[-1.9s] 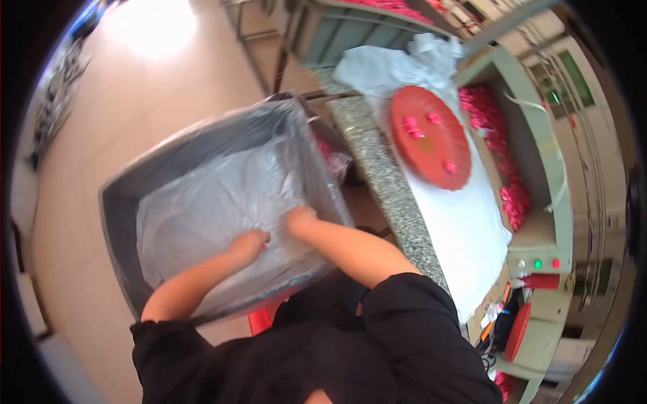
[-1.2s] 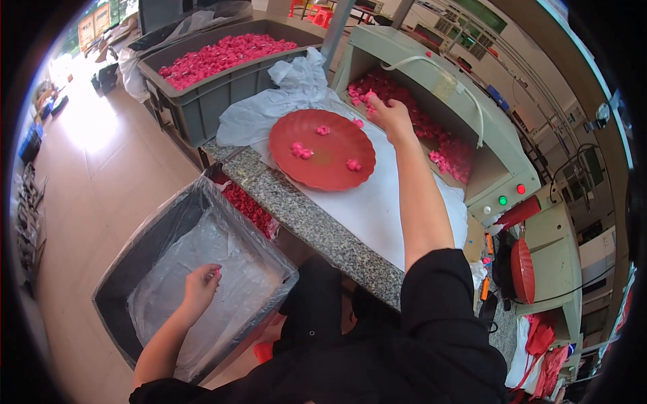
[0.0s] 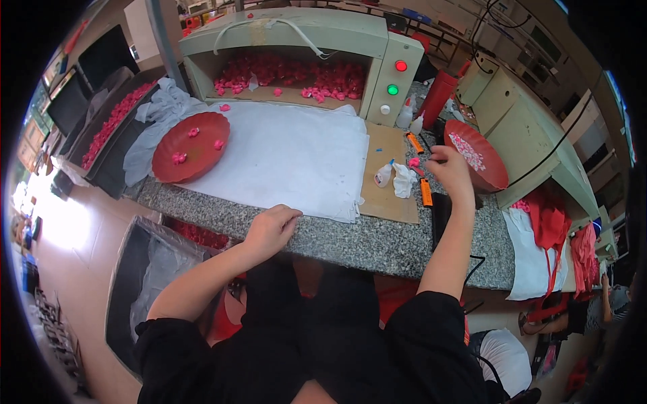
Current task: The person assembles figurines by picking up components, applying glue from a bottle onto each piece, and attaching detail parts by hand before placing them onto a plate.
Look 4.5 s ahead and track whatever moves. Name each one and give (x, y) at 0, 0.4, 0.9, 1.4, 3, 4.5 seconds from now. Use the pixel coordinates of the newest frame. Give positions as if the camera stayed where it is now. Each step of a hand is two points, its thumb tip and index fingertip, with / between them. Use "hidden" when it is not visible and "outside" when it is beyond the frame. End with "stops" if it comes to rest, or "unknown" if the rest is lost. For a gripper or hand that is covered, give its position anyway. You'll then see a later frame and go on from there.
glue bottle with blue nozzle: (384, 175) (384, 167) (380, 155) (374, 162) (365, 285) (373, 294)
orange lighter: (426, 192) (426, 192) (426, 192) (426, 192) (422, 170) (404, 300)
left hand: (297, 223)/(301, 217) (277, 242)/(281, 236) (263, 245)/(266, 235) (282, 238)/(285, 231) (361, 293)/(367, 284) (370, 301)/(375, 294)
right hand: (429, 166)/(439, 154) (379, 176)/(391, 168) (378, 163)/(377, 160) (370, 170)/(369, 165) (418, 188)/(426, 186) (408, 293)/(397, 302)

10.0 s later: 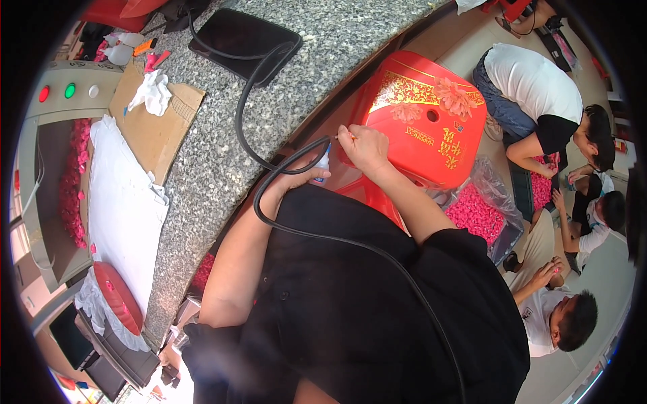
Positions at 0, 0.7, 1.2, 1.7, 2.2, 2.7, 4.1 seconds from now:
glue bottle with blue nozzle: (321, 166) (308, 188) (194, 252) (89, 154) (129, 116) (144, 111) (112, 138)
orange lighter: (352, 136) (367, 168) (197, 83) hidden hidden hidden (221, 78)
left hand: (329, 177)/(327, 166) (326, 198)/(321, 183) (203, 262)/(199, 236) (86, 160)/(101, 139) (95, 128)/(86, 126) (77, 113)/(74, 110) (97, 176)/(102, 158)
right hand: (343, 131)/(353, 142) (363, 189)/(364, 170) (195, 99)/(200, 79) (78, 152)/(93, 146) (122, 108)/(130, 111) (136, 99)/(148, 107) (108, 149)/(111, 133)

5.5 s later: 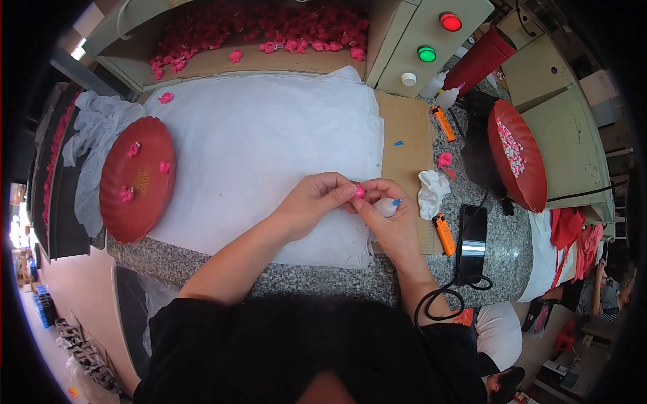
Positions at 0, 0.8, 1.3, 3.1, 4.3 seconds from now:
glue bottle with blue nozzle: (386, 207) (388, 205) (385, 197) (412, 197) (410, 199)
right hand: (358, 203)/(361, 190) (356, 203)/(361, 188) (388, 184)/(382, 181) (402, 188)/(412, 187) (402, 190)/(411, 191)

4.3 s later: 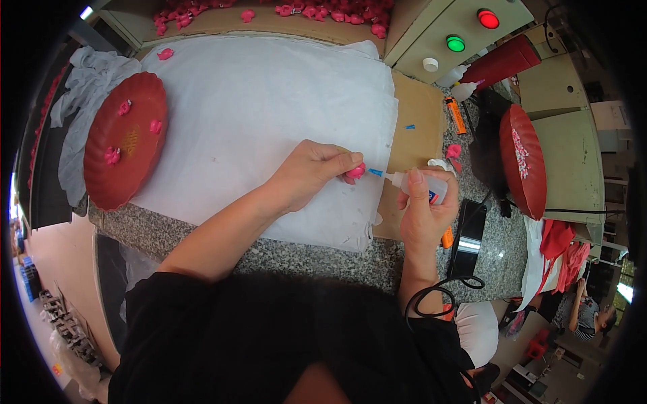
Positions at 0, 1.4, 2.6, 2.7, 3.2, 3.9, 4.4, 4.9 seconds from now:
glue bottle with blue nozzle: (421, 186) (422, 188) (412, 168) (412, 167) (470, 185) (416, 199) (392, 202) (383, 208)
crumpled white tissue: (440, 165) (440, 165) (440, 165) (440, 165) (442, 184) (379, 199) (364, 192) (358, 197)
pink figurine: (355, 170) (355, 171) (354, 159) (354, 158) (352, 154) (357, 161) stops
left hand: (360, 159)/(363, 168) (361, 161)/(364, 170) (362, 171)/(358, 168) (362, 170)/(357, 166) (358, 164)/(361, 158) (363, 175)/(367, 161) stops
right hand: (413, 175)/(422, 177) (411, 176)/(424, 181) (426, 169)/(410, 153) (428, 169)/(410, 151) (476, 177)/(477, 169) (400, 185)/(395, 178) (378, 176)/(380, 171) (372, 179)/(372, 175)

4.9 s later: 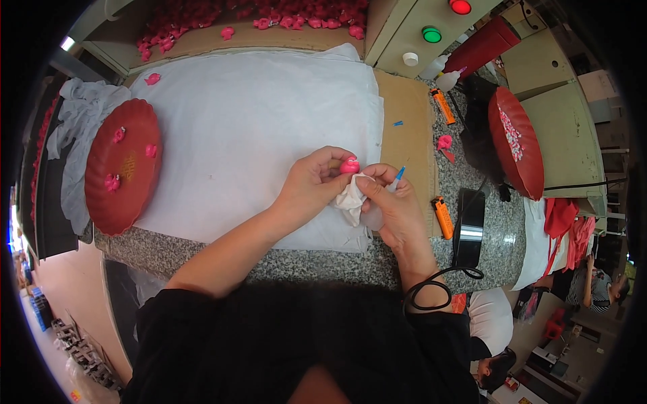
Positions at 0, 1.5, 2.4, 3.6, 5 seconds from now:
glue bottle with blue nozzle: (378, 207) (398, 198) (433, 188) (396, 206) hidden
crumpled white tissue: (352, 199) (370, 196) (399, 178) (417, 165) (417, 165)
pink figurine: (350, 167) (351, 166) (348, 166) (351, 177) (359, 191)
left hand: (353, 177)/(356, 163) (354, 177)/(354, 167) (352, 172)/(355, 161) (358, 182)/(363, 178) (362, 193)/(374, 187)
right hand: (364, 179)/(364, 175) (388, 170)/(383, 168) (425, 160)/(424, 154) (387, 178)/(377, 171) unknown

